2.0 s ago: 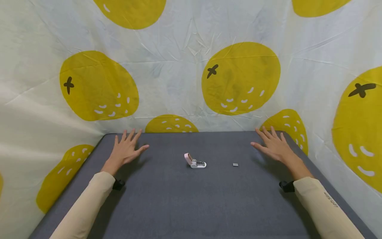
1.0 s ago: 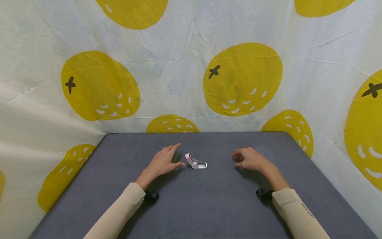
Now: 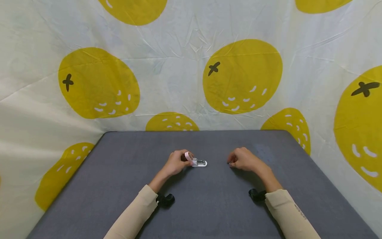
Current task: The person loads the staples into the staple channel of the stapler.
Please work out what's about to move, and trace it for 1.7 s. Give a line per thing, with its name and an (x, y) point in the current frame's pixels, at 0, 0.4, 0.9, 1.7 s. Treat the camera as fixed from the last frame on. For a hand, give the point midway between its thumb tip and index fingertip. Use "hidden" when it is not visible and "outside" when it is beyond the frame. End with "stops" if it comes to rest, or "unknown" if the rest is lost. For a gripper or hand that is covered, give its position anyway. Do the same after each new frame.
small strip of silver staples: (229, 164) (218, 160) (207, 158) (200, 160)
right hand: (233, 164) (222, 161) (211, 157) (202, 159)

